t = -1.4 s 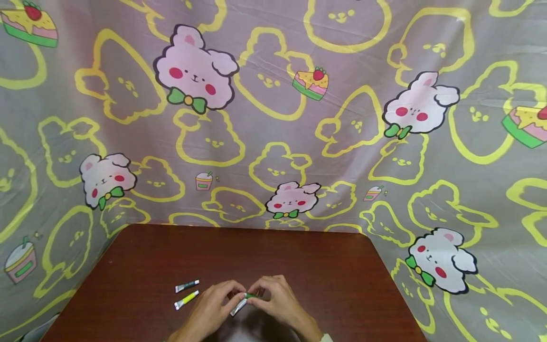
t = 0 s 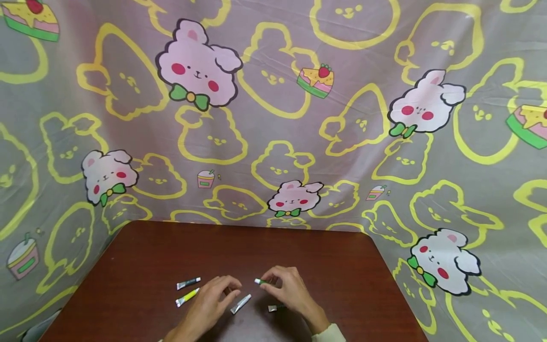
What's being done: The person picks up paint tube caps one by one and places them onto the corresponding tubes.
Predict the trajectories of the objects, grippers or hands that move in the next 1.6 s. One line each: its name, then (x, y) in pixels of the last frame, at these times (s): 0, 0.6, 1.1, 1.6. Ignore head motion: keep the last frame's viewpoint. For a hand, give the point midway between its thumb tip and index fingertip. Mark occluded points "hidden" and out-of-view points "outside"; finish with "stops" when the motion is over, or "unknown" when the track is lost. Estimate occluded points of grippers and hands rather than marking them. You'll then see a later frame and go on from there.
green paint tube with white cap: (264, 283) (282, 272) (293, 272) (300, 275)
left hand: (240, 292) (236, 294) (227, 292) (212, 288)
right hand: (260, 286) (280, 274) (289, 272) (297, 275)

